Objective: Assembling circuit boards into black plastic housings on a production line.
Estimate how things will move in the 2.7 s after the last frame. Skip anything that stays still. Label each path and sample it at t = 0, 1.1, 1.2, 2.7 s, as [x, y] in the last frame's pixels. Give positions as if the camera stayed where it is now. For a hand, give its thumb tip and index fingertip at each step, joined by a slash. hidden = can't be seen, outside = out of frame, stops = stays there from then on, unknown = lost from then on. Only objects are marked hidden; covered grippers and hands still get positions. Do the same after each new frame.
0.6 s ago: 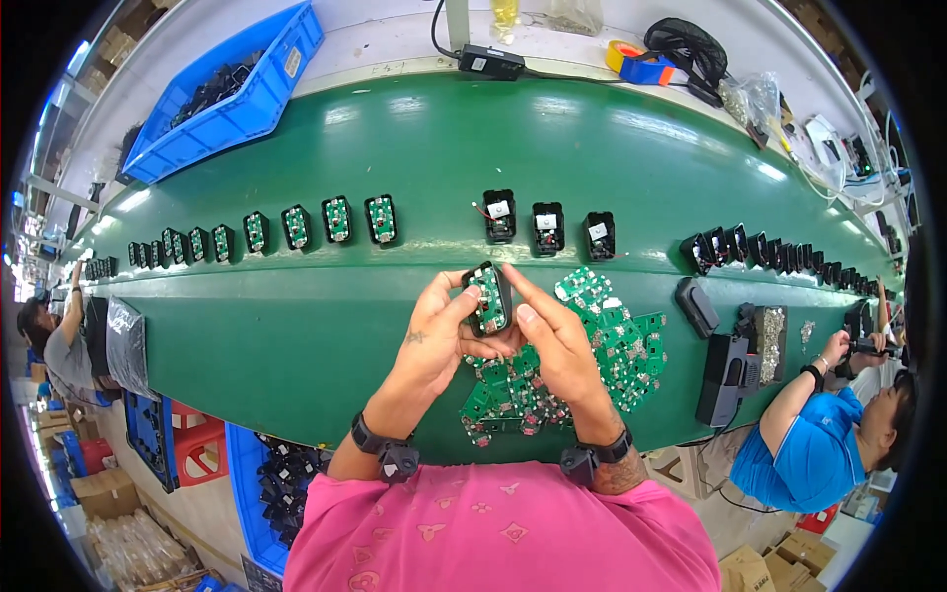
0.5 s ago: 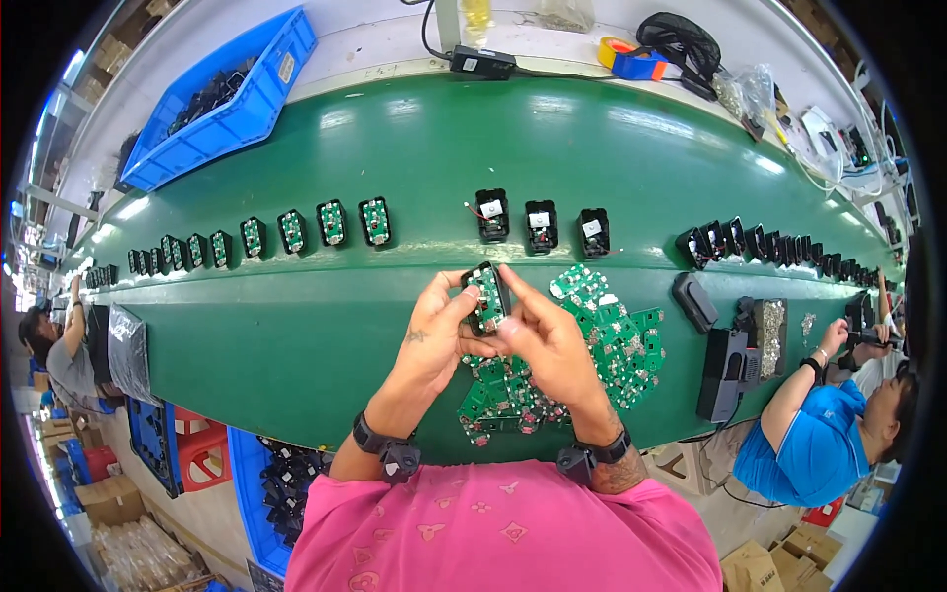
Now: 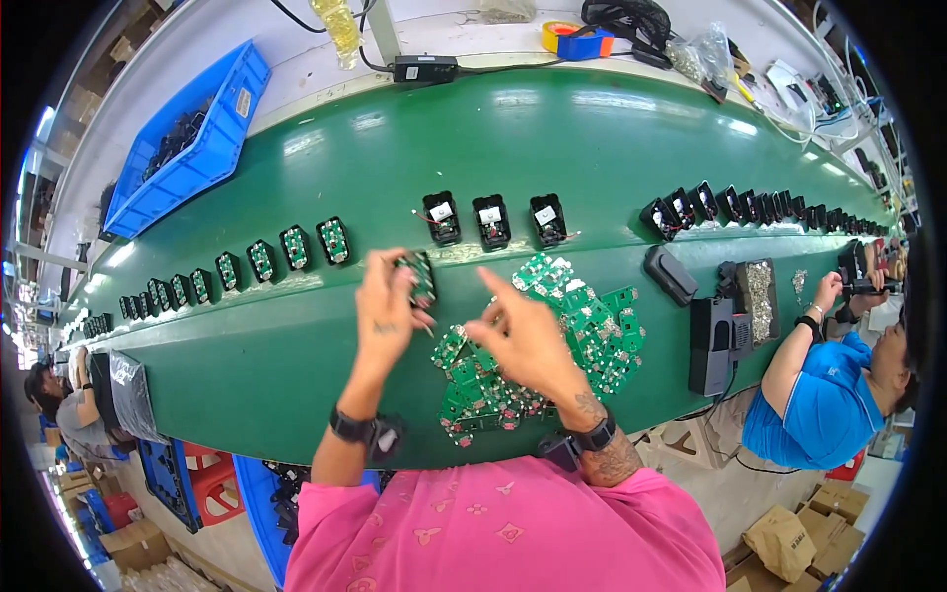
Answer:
black plastic housing with green circuit board: [416, 280] [379, 236] stops
black plastic housing with white label and wires: [441, 218] [478, 329] [478, 329] [486, 327]
green circuit board: hidden [495, 366] [497, 366] [495, 343]
left hand: [405, 270]/[405, 258] [487, 364]/[468, 265] [487, 364]/[466, 268] [496, 355]/[483, 297]
right hand: [480, 328]/[491, 278] [500, 376]/[506, 367] [500, 377]/[505, 368] [501, 351]/[509, 328]

